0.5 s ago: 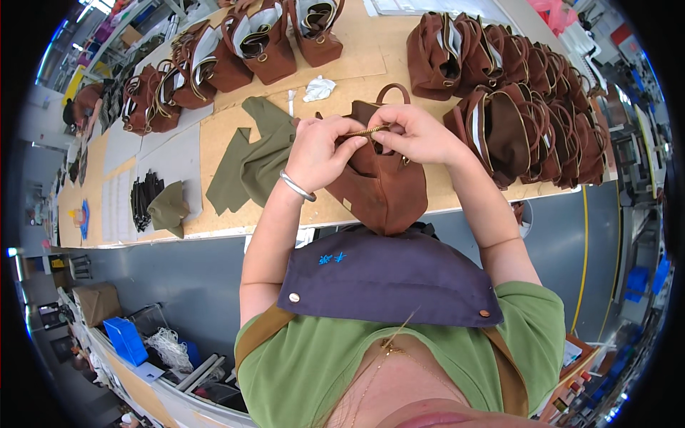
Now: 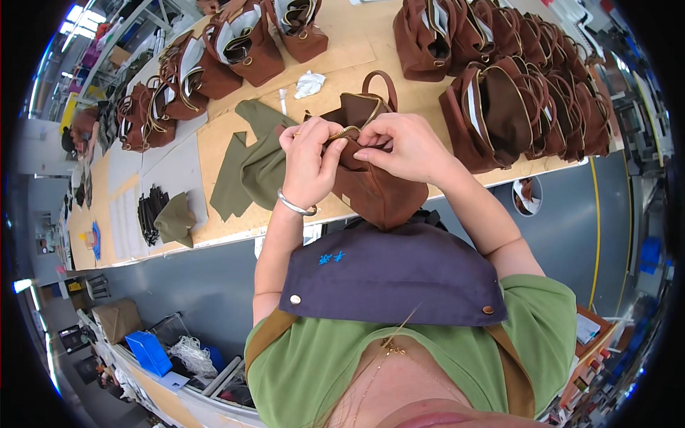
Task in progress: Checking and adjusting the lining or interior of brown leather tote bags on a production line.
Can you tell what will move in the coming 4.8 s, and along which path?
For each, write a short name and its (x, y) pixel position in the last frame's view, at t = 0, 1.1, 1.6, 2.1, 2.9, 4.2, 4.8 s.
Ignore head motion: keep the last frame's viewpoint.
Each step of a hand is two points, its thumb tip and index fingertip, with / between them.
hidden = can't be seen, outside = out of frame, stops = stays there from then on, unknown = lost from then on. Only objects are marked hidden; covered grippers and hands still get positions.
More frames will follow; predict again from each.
left hand: (341, 143)/(340, 139) (350, 146)/(346, 143) (328, 139)/(321, 128) (341, 153)/(340, 144) (338, 152)/(337, 141) (336, 164)/(334, 156) (351, 160)/(350, 151)
right hand: (361, 156)/(369, 143) (365, 159)/(369, 145) (378, 166)/(384, 138) (370, 141)/(370, 137) (362, 145)/(355, 141) (374, 145)/(366, 142) (377, 140)/(374, 139)

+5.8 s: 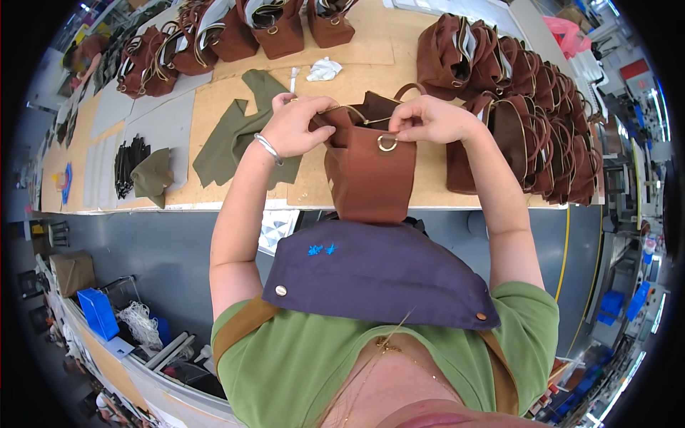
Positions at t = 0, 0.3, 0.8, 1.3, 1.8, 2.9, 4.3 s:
brown leather tote bag: (370, 163) (385, 164) (384, 171) (384, 172) (384, 171) (371, 152) (371, 131)
left hand: (332, 129)/(335, 112) (364, 128)/(363, 118) (377, 130)/(372, 121) (368, 136)/(366, 125) (365, 150)/(361, 136) (342, 136)/(352, 119) (327, 170)/(323, 147)
right hand: (399, 142)/(394, 138) (385, 145)/(388, 130) (387, 152)/(391, 147) (390, 147)/(393, 140) (382, 153)/(385, 147) (392, 163)/(393, 149) (423, 159)/(434, 144)

